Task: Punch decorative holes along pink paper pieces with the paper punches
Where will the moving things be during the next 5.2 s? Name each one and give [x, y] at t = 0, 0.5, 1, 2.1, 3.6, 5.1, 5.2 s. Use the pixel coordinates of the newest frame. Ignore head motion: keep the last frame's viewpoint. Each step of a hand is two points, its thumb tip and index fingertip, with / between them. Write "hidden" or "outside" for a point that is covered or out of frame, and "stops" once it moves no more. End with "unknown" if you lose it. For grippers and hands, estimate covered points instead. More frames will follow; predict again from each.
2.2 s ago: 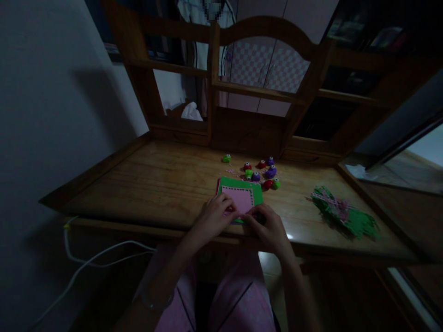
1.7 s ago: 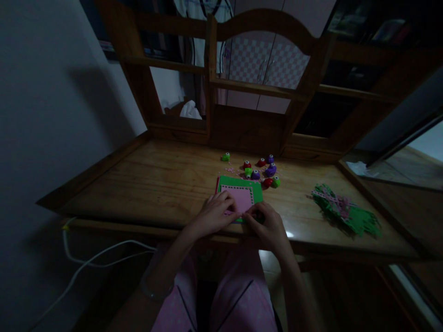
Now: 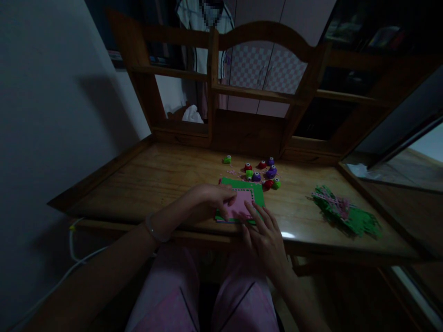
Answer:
left hand: [227, 220]/[230, 206] [224, 219]/[230, 206] [226, 224]/[235, 205] [208, 236]/[223, 220] [225, 241]/[235, 223] [221, 213]/[232, 198] [221, 211]/[232, 198]
right hand: [247, 229]/[239, 219] [264, 231]/[254, 218] [263, 235]/[254, 218] [267, 239]/[254, 223] [266, 242]/[253, 223] [232, 216]/[232, 213] [229, 216]/[229, 215]

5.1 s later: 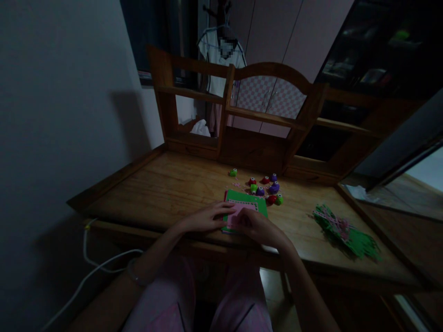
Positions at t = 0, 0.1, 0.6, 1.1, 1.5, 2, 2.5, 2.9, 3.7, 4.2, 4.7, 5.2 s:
pink paper sheet with punched border: [241, 213] [241, 214] [240, 212] [241, 213] [241, 213] [241, 214] [241, 213] [241, 213] [238, 213] [239, 211] [246, 232] [248, 246]
left hand: [228, 224]/[238, 210] [228, 221]/[238, 210] [228, 220]/[239, 211] [228, 222]/[239, 212] [228, 223]/[239, 214] [227, 223]/[239, 216] [228, 223]/[239, 212] [227, 223]/[239, 214] [228, 224]/[239, 213] [226, 227]/[231, 218] [245, 220]/[245, 223] [243, 230]/[247, 229]
right hand: [238, 227]/[238, 224] [235, 227]/[236, 226] [230, 228]/[229, 223] [227, 228]/[228, 225] [227, 227]/[228, 227] [226, 228]/[227, 228] [227, 227]/[227, 226] [228, 227]/[227, 227] [234, 229]/[231, 223] [234, 223]/[234, 223] [251, 227]/[251, 226] [257, 232]/[255, 227]

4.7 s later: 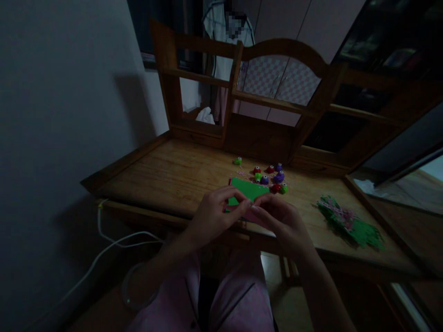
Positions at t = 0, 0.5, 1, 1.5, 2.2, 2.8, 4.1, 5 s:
pink paper sheet with punched border: [250, 215] [253, 228] [240, 252] [236, 248] [237, 229] [235, 243] [237, 228] [235, 233]
left hand: [250, 203]/[249, 206] [248, 210]/[252, 210] [255, 223]/[254, 229] [250, 221]/[249, 226] [247, 218]/[252, 219] [243, 220]/[245, 225] stops
right hand: [255, 209]/[255, 209] [261, 213]/[259, 209] [260, 221]/[257, 230] [260, 225]/[257, 232] [256, 222]/[255, 230] [251, 220]/[250, 227] stops

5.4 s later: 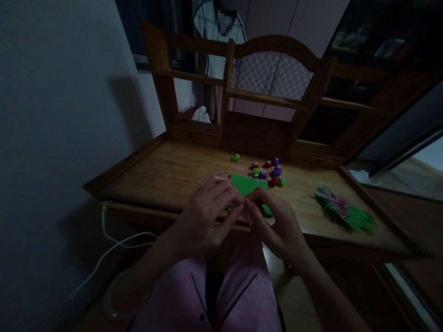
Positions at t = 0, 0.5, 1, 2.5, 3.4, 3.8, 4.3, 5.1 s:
pink paper sheet with punched border: [237, 217] [234, 219] [233, 217] [242, 222] [245, 175] [243, 187] stops
left hand: [241, 209]/[244, 211] [240, 210]/[242, 210] [239, 210]/[240, 206] [240, 213]/[241, 212] [239, 190]/[250, 188] [229, 194]/[241, 189] [239, 196]/[244, 190] [237, 200]/[241, 190]
right hand: [250, 207]/[247, 213] [247, 209]/[244, 212] [246, 205]/[243, 208] [247, 207]/[245, 213] [255, 195]/[250, 192] [245, 201]/[243, 195] [239, 201]/[238, 199] [245, 207]/[242, 202]

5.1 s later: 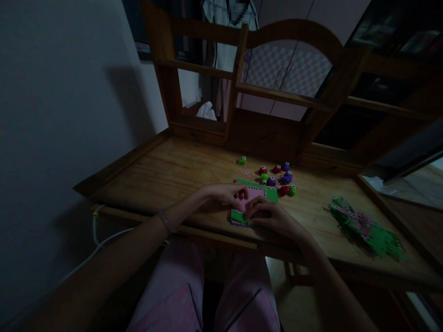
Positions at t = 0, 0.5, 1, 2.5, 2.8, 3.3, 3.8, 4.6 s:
punched pink paper strip: hidden [248, 216] [250, 213] [331, 228] [336, 233] stops
left hand: [243, 211]/[248, 199] [245, 212]/[246, 200] [246, 212]/[247, 199] [257, 217]/[248, 203] [261, 217]/[256, 205] [257, 213]/[258, 206] [256, 214]/[257, 206] [259, 211]/[257, 205]
right hand: [252, 222]/[249, 216] [252, 218]/[250, 218] [260, 222]/[255, 212] [339, 225]/[346, 213] [276, 223]/[273, 216] [267, 218]/[264, 216] [285, 227]/[282, 227] [267, 219]/[266, 216]

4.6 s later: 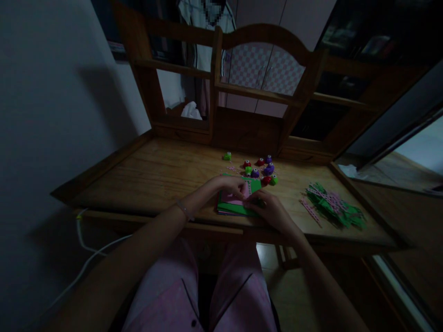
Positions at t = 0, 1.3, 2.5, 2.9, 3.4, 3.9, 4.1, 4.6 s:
left hand: [244, 200]/[242, 195] [244, 199]/[243, 196] [222, 221]/[227, 217] [228, 214]/[228, 214] [271, 194]/[274, 194] [277, 200]/[284, 194] [238, 201]/[241, 195] [230, 199]/[236, 199]

